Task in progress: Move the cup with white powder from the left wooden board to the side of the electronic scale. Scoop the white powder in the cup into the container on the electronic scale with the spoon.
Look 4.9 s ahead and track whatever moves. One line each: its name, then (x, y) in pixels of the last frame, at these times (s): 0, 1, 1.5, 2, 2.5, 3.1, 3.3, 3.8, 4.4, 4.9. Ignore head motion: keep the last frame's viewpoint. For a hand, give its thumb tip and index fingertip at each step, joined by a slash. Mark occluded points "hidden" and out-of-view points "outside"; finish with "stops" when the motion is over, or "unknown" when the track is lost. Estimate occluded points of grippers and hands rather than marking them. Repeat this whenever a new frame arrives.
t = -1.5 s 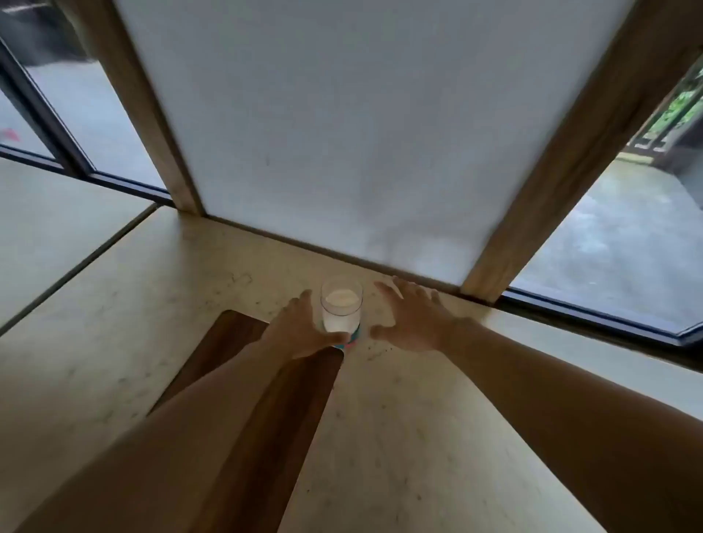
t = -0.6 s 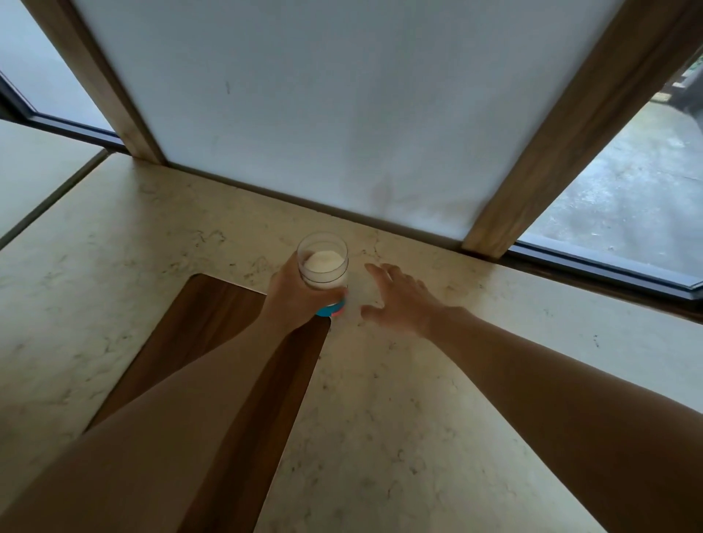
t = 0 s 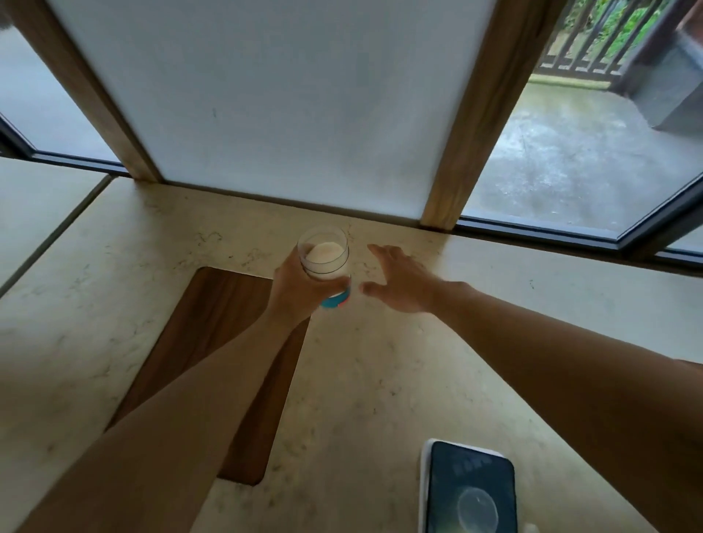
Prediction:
clear cup with blue base holding white powder: (326, 266) (410, 454) (420, 519) (420, 531) (419, 528) (426, 515) (431, 513) (443, 525) (449, 532) (447, 521)
left hand: (351, 279)/(328, 243) (438, 494)/(406, 412) outside/(413, 470) outside/(414, 480) outside/(414, 480) outside/(413, 473) outside/(418, 476) outside/(432, 483) outside/(440, 492) outside/(435, 490)
right hand: (359, 286)/(371, 243) (478, 478)/(496, 410) outside outside outside outside outside outside outside outside

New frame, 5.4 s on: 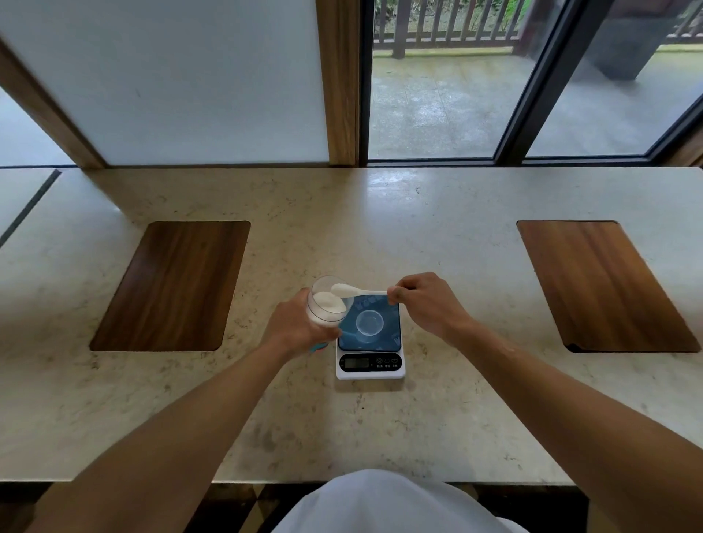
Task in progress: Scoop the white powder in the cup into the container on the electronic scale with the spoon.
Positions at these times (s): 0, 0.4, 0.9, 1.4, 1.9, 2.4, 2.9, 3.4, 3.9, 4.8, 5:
clear cup with blue base holding white powder: (326, 308) (312, 317) (309, 322) (311, 321) (313, 323) (315, 323) (319, 322) (323, 320) (334, 316) (340, 322) (340, 322)
white plastic spoon: (362, 292) (377, 307) (388, 319) (386, 322) (386, 321) (388, 318) (390, 314) (362, 291) (349, 310) (356, 321) (356, 321)
left hand: (346, 330)/(324, 296) (329, 340)/(310, 303) (326, 344)/(305, 307) (328, 344)/(308, 306) (329, 346)/(309, 305) (332, 346)/(310, 305) (337, 343)/(313, 306) (339, 340)/(316, 305) (347, 338)/(326, 301) (348, 343)/(335, 302) (349, 345)/(335, 302)
right hand: (390, 288)/(387, 302) (401, 302)/(398, 318) (408, 317)/(404, 329) (406, 316)/(404, 331) (403, 313)/(403, 328) (404, 313)/(406, 324) (407, 316)/(413, 323) (388, 292)/(390, 300) (368, 307)/(371, 313) (368, 311)/(369, 327) (369, 310)/(370, 326)

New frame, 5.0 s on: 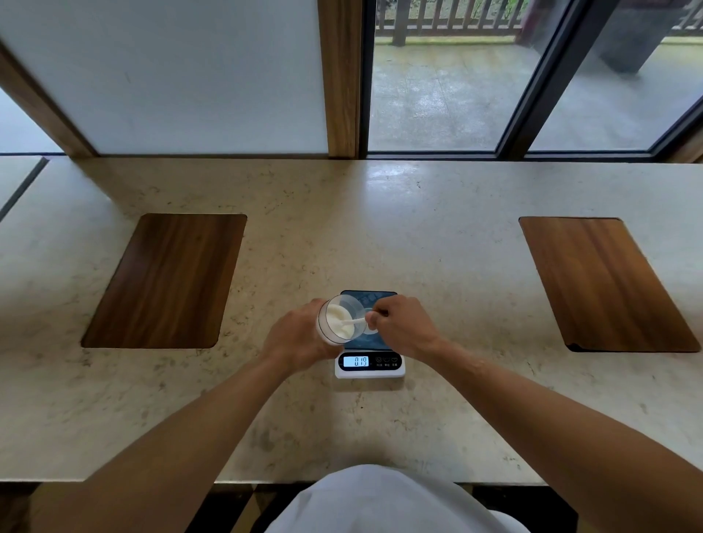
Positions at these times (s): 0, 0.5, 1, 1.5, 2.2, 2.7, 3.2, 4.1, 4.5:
clear cup with blue base holding white powder: (339, 321) (331, 313) (323, 311) (314, 313) (310, 320) (307, 319) (310, 319) stops
white plastic spoon: (356, 321) (351, 307) (356, 299) (376, 299) (387, 316) (387, 319) (387, 318) (389, 316) (393, 316)
left hand: (349, 344)/(334, 301) (344, 336)/(323, 296) (341, 332)/(317, 299) (335, 336)/(308, 299) (329, 343)/(304, 305) (327, 342)/(302, 306) (329, 341)/(303, 304) stops
right hand: (370, 310)/(370, 326) (376, 299)/(375, 313) (383, 289)/(381, 302) (403, 292)/(400, 308) (411, 310)/(408, 326) (409, 311)/(406, 325) (408, 310)/(407, 328) (406, 311)/(408, 323) (409, 316)/(412, 322)

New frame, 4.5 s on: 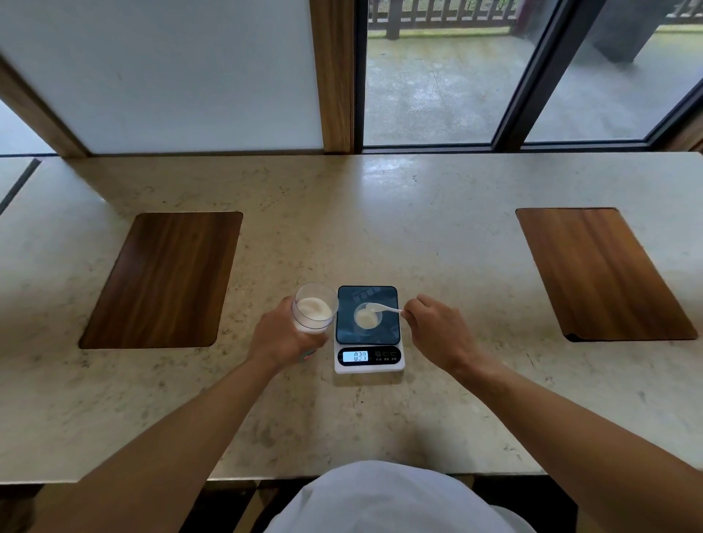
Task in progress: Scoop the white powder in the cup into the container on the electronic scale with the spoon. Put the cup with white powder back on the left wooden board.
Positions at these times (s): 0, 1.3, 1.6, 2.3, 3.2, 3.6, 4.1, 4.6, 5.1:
clear cup with blue base holding white powder: (313, 313) (280, 271) (265, 243) (232, 185) (213, 173) stops
white plastic spoon: (391, 310) (326, 252) (306, 230) (269, 198) (264, 195) (261, 191) (287, 199) (372, 224) (422, 306)
left hand: (332, 333)/(306, 298) (300, 284)/(276, 263) (283, 256)/(262, 236) (250, 192)/(223, 178) (231, 175)/(201, 166) (235, 192)/(196, 185) (242, 213)/(203, 195) (297, 268)/(261, 233) (341, 333)/(309, 290)
right hand: (407, 310)/(411, 316) (339, 264)/(334, 268) (318, 246)/(314, 247) (277, 210)/(273, 210) (272, 207)/(268, 205) (267, 205)/(263, 203) (294, 220)/(290, 216) (374, 247)/(371, 246) (423, 333)/(424, 327)

